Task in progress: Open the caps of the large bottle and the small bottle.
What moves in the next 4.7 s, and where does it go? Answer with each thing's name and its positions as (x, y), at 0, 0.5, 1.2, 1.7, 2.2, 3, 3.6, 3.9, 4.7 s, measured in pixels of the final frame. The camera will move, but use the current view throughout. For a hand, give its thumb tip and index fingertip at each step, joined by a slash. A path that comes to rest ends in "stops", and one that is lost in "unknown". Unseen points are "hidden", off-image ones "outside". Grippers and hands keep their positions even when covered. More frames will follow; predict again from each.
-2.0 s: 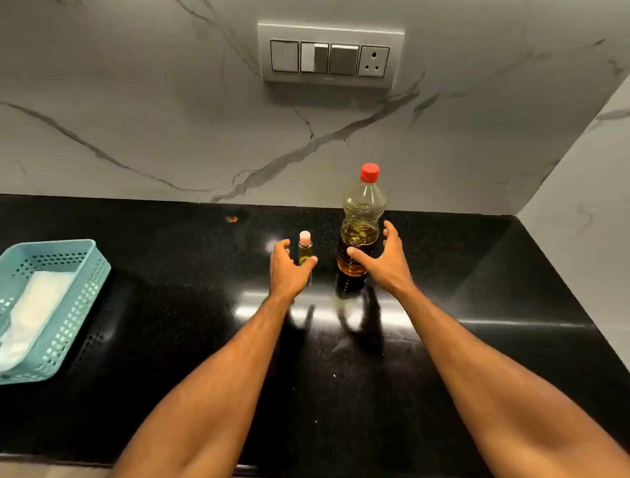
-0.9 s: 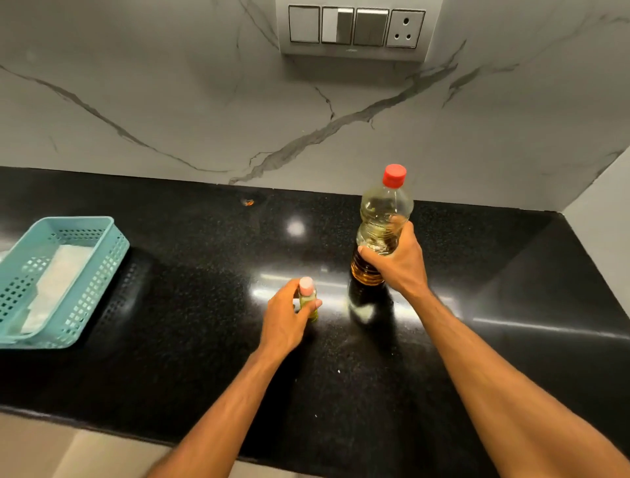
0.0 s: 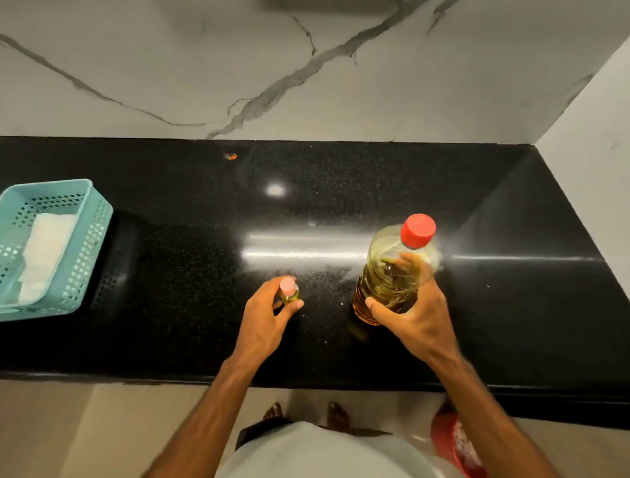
large clear plastic oil bottle: (391, 276) (371, 259) (375, 261) (377, 261) (374, 261) stops
small clear bottle: (288, 298) (275, 272) (277, 272) (278, 272) (278, 272) (278, 272) (278, 272) (278, 272) (292, 285)
red bottle cap: (418, 229) (397, 211) (394, 202) (394, 203) (393, 202) (351, 157) (307, 219) (296, 236) (296, 236)
small pink bottle cap: (287, 285) (275, 259) (273, 255) (273, 255) (273, 255) (273, 255) (273, 255) (273, 255) (276, 260)
left hand: (299, 304)/(296, 280) (286, 277)/(283, 259) (399, 214)/(408, 182) (413, 219)/(399, 192) (398, 211)/(402, 184) (361, 166)/(349, 142) (302, 243)/(300, 226) (309, 230)/(300, 220) (282, 266)/(290, 254)
right hand: (367, 305)/(394, 258) (349, 285)/(380, 241) (347, 283)/(378, 241) (349, 281)/(378, 240) (347, 280)/(381, 238) (349, 280)/(382, 238) (347, 282)/(383, 238) (348, 283)/(381, 241) (261, 286)/(273, 251)

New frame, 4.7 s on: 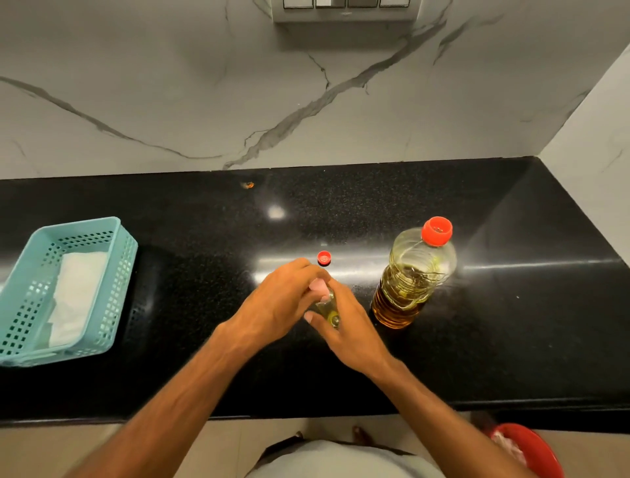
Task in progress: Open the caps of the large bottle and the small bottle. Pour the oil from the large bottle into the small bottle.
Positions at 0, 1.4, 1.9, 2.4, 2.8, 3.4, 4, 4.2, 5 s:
large clear plastic oil bottle: (411, 276) (411, 276) (411, 276) (411, 276) (411, 276) (411, 276) (411, 276) (411, 276) (402, 262)
small clear bottle: (327, 309) (336, 305) (336, 305) (333, 304) (335, 316) (324, 314) (313, 303) (321, 298) (330, 290)
small pink bottle cap: (319, 287) (336, 284) (336, 286) (303, 257) (278, 305) hidden hidden hidden hidden
left hand: (325, 292)/(330, 280) (350, 295)/(348, 260) (348, 300)/(359, 262) (318, 258)/(307, 252) (281, 308)/(282, 302) (320, 328)/(309, 297) (328, 310)/(315, 286) (338, 310)/(328, 287) (344, 300)/(330, 271)
right hand: (303, 314)/(310, 277) (313, 308)/(317, 296) (312, 305)/(316, 289) (311, 311)/(318, 300) (313, 322)/(323, 308) (305, 325)/(309, 298) (414, 341)/(428, 328) (407, 314)/(447, 272) (379, 285)/(399, 238)

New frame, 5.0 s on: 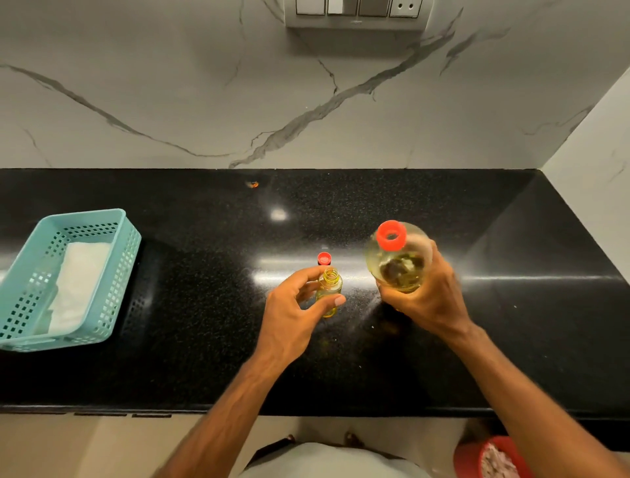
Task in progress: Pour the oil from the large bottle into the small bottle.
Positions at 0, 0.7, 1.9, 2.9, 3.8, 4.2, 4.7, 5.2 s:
large clear plastic oil bottle: (401, 264) (407, 265) (437, 245) (447, 235) (451, 228) (451, 226) (452, 222) (453, 221)
small clear bottle: (329, 290) (334, 286) (340, 281) (341, 279) stops
left hand: (343, 299)/(330, 269) (357, 296)/(344, 262) (363, 289)/(353, 257) stops
right hand: (377, 286)/(399, 241) (401, 299)/(407, 236) (429, 282)/(422, 215) (439, 273)/(426, 205) (442, 268)/(426, 200) (442, 267)/(426, 198) (444, 264)/(426, 196) (445, 261)/(427, 194)

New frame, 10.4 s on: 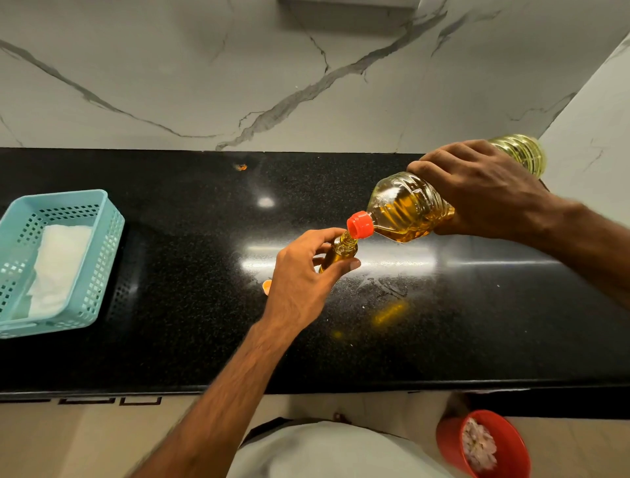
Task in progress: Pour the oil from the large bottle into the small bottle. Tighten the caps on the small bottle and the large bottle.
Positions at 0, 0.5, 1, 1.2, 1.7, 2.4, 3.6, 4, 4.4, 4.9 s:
large clear plastic oil bottle: (443, 190) (442, 189) (433, 202) (418, 211) (412, 230) (409, 230) (404, 228) stops
small clear bottle: (340, 251) (340, 250) (340, 248) (341, 244) (325, 273) (315, 286) (313, 296) (307, 301) (313, 290) (310, 295)
small pink bottle cap: (267, 287) (267, 287) (267, 287) (267, 287) (267, 287) (267, 287) (267, 287) (247, 290) (312, 244) (316, 276)
left hand: (359, 259)/(347, 228) (358, 259)/(347, 228) (358, 254)/(344, 223) (356, 250)/(344, 221) (339, 279)/(328, 256) (327, 297)/(319, 274) (325, 304)/(321, 289) (315, 302)/(311, 290) (327, 298)/(323, 279) (325, 297)/(323, 276)
right hand: (434, 232)/(415, 164) (433, 228)/(414, 162) (423, 239)/(413, 171) (411, 247)/(409, 184) (390, 235)/(411, 206) (386, 232)/(414, 208) (256, 283)/(255, 263) (250, 282)/(245, 284) (313, 247)/(315, 244) (312, 283)/(310, 268)

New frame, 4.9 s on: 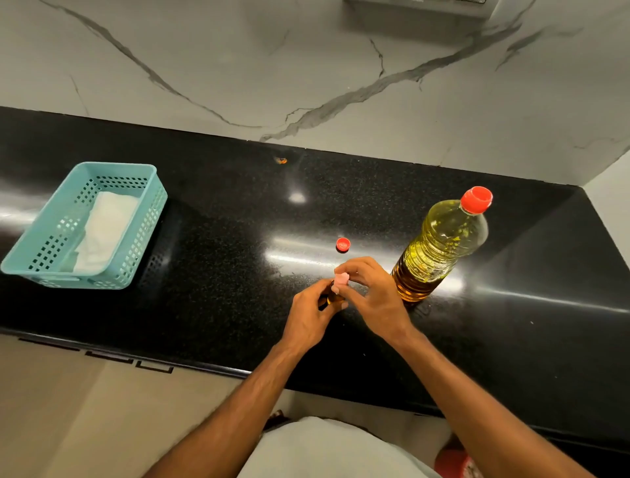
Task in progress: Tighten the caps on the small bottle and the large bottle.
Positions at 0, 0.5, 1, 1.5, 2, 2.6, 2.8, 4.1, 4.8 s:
small clear bottle: (331, 297) (329, 300) (329, 296) (328, 298) (328, 297) (328, 296) (332, 294) (315, 240) (315, 240)
red bottle cap: (343, 244) (343, 244) (343, 244) (343, 244) (343, 244) (343, 244) (343, 244) (347, 251) (488, 191)
small pink bottle cap: (342, 280) (342, 280) (341, 282) (340, 281) (340, 282) (340, 283) (340, 281) (314, 222) (314, 222)
left hand: (346, 302)/(347, 280) (344, 305)/(348, 285) (346, 303)/(345, 283) (344, 303)/(345, 281) (346, 303)/(346, 283) (344, 303)/(345, 284) (346, 303)/(345, 285) (309, 248)/(293, 220) (475, 248)/(450, 193)
right hand: (335, 286)/(335, 270) (322, 291)/(347, 275) (332, 289)/(348, 272) (329, 290)/(353, 269) (332, 289)/(335, 257) (331, 292)/(339, 263) (338, 281)/(334, 274) (340, 255)/(336, 245) (490, 208)/(477, 182)

